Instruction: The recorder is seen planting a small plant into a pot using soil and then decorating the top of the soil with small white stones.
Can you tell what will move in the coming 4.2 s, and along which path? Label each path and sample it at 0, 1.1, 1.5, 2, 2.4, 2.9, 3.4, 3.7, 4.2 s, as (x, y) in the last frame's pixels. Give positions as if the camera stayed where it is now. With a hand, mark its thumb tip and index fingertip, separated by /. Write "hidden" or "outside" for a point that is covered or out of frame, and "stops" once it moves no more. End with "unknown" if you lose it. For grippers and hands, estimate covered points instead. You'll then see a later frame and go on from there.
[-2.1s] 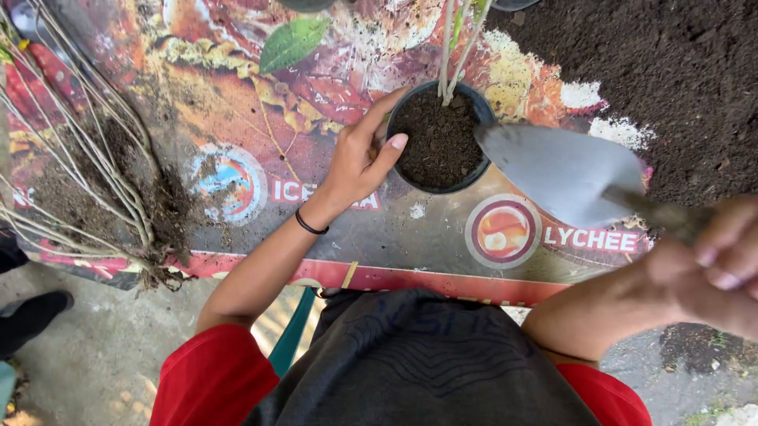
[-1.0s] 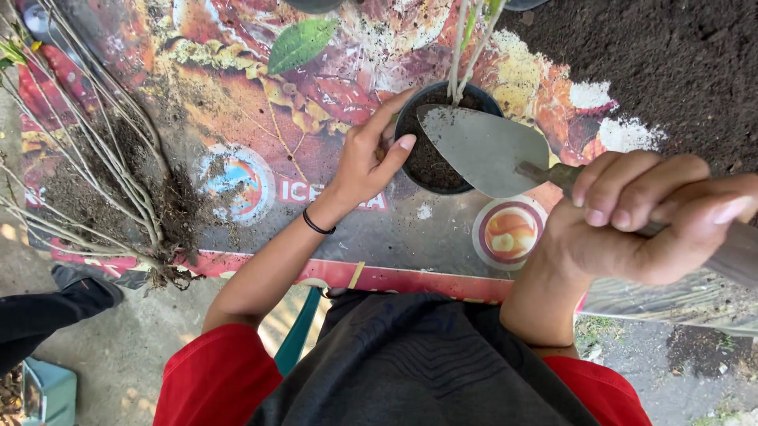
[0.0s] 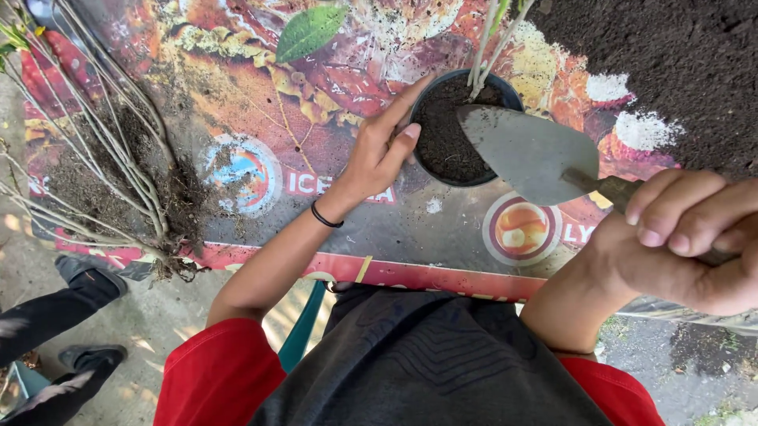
small black pot with plant: (465, 128) (467, 125) (464, 124) (458, 123) (451, 126) (459, 136) (477, 126) stops
metal trowel with wooden handle: (580, 180) (603, 188) (558, 155) (533, 160) (599, 200) (615, 224) (608, 189) (576, 152) (575, 154)
left hand: (414, 131)/(426, 75) (419, 115)/(424, 74) (409, 100)/(419, 81) (402, 93)/(410, 71) (390, 149)/(405, 112) (463, 84)/(467, 63) (436, 147)/(424, 105) (435, 144)/(423, 101) (441, 149)/(427, 105)
right hand: (754, 238)/(713, 236) outside (756, 170)/(716, 185) (667, 163)/(661, 176) outside/(747, 255) outside outside/(751, 266) outside/(722, 208) (727, 207)/(689, 210)

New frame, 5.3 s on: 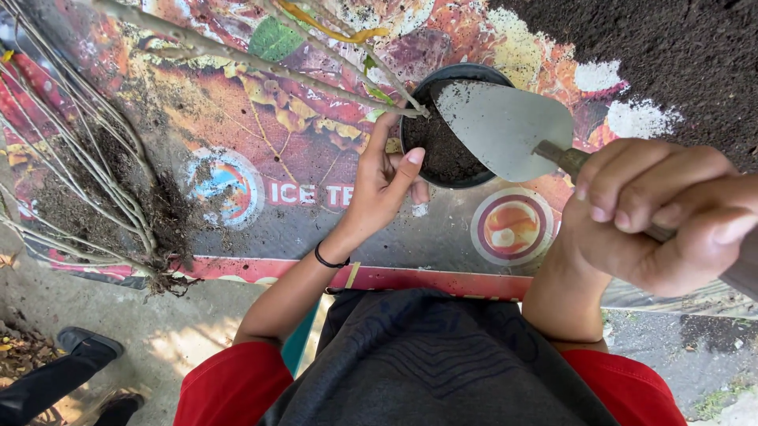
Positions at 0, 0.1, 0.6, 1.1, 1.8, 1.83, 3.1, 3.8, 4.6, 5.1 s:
small black pot with plant: (457, 127) (459, 126) (456, 126) (452, 118) (481, 118) (480, 120) (472, 122) (441, 114) (422, 123) (427, 120)
metal trowel with wooden handle: (554, 153) (551, 155) (570, 178) (589, 180) (569, 182) (566, 182) (507, 211) (499, 223) (463, 207) (498, 240)
left hand: (417, 153)/(404, 110) (417, 153)/(404, 110) (367, 111)/(388, 93) (434, 64)/(443, 43) (425, 102)/(470, 57) (425, 102)/(470, 58) (419, 103)/(456, 63) (415, 67)/(432, 45) (295, 36)/(305, 43) (393, 148)/(368, 102)
right hand: (741, 231)/(680, 223) (702, 219)/(662, 215) (753, 224)/(708, 219) outside (693, 253)/(669, 239) (695, 248)/(672, 236) (514, 309)/(543, 305) (532, 345)/(554, 310) (519, 323)/(529, 288) (714, 420)/(617, 302)

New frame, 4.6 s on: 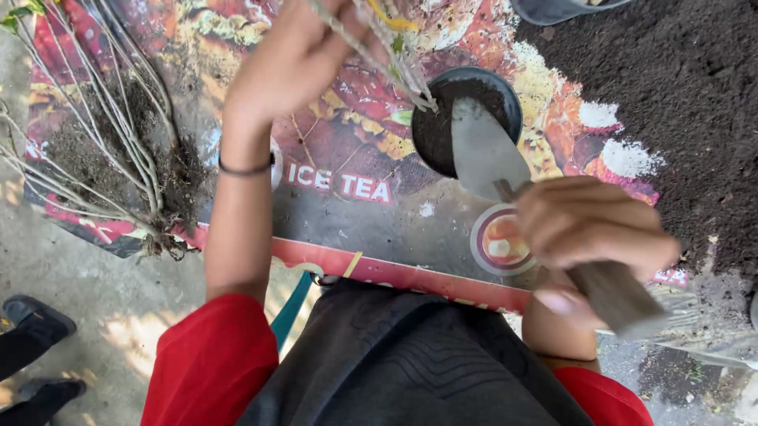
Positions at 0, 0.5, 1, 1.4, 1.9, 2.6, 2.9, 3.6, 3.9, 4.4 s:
small black pot with plant: (465, 122) (465, 123) (462, 112) (467, 99) (466, 104) (476, 130) (478, 139) (473, 128) (470, 130) (464, 117)
metal trowel with wooden handle: (507, 192) (525, 234) (526, 192) (499, 159) (510, 160) (556, 180) (548, 183) (584, 181) (555, 181) (615, 220)
left hand: (370, 23)/(373, 33) (425, 146)/(408, 102) (414, 88)/(434, 63) (418, 111)/(427, 61) (432, 134)/(426, 60) (478, 81)/(496, 90) (493, 90)/(513, 93) (483, 79)/(486, 93) (481, 80)/(499, 85) (471, 63)/(500, 81)
right hand: (550, 299)/(560, 271) (717, 400)/(632, 295) (669, 340)/(624, 270) (593, 275)/(567, 230) (610, 223)/(604, 211) (737, 253)/(703, 231) (687, 246)/(676, 230) outside/(726, 235) (735, 232)/(680, 219) (754, 256)/(714, 254)

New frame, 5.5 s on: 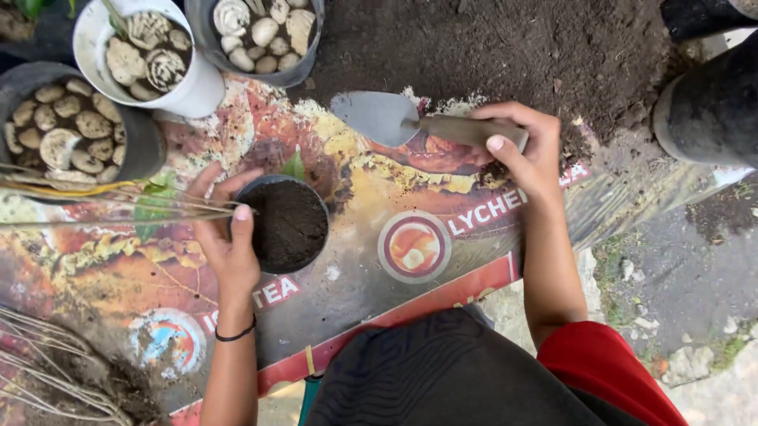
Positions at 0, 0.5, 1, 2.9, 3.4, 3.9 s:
small black pot with plant: (280, 225) (283, 219) (284, 215) (279, 198) (268, 193) (265, 200)
metal trowel with wooden handle: (420, 124) (414, 121) (506, 50) (478, 24) stops
left hand: (253, 205)/(214, 166) (223, 211)/(226, 170) (273, 217)/(229, 178) (260, 200)/(233, 172) (233, 211)/(214, 165) (222, 224)/(213, 167)
right hand: (496, 133)/(480, 114) (460, 142)/(470, 121) (478, 137)/(494, 114) unknown

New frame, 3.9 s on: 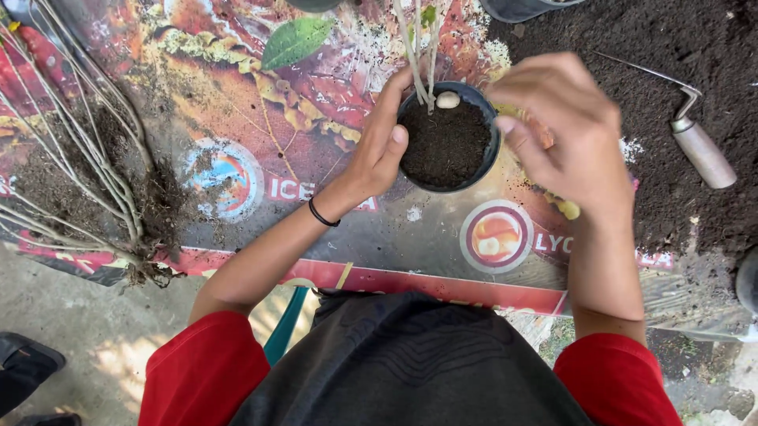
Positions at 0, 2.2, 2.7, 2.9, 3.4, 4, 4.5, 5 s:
small black pot with plant: (447, 137) (438, 152) (439, 148) (439, 146) (449, 134) stops
left hand: (401, 131)/(412, 65) (420, 134)/(417, 89) (416, 134)/(413, 80) (415, 132)/(415, 85) (426, 121)/(424, 73) (425, 119)/(424, 71) stops

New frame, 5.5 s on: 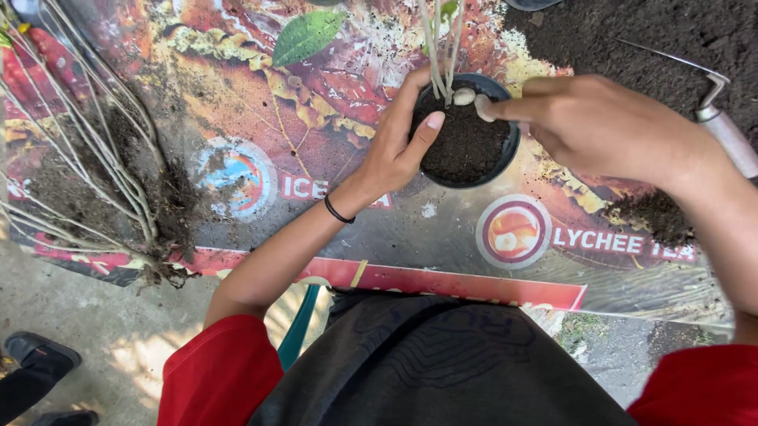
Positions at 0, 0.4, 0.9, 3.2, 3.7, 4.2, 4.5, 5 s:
small black pot with plant: (463, 130) (464, 131) (464, 133) (454, 147) (459, 143) (455, 145) (458, 136) (458, 139)
greyish white stone: hidden (471, 102) (468, 114) (457, 124) stops
small cream stone: hidden hidden hidden hidden hidden hidden (627, 73) (480, 133)
left hand: (439, 114)/(442, 68) (441, 115)/(441, 68) (442, 117)/(442, 68) (434, 130)/(426, 79) (436, 129)/(432, 86) (433, 130)/(431, 80) (437, 122)/(438, 73) (440, 126)/(435, 78)
right hand: (540, 126)/(496, 105) (487, 113)/(460, 93) (486, 130)/(475, 113) unknown

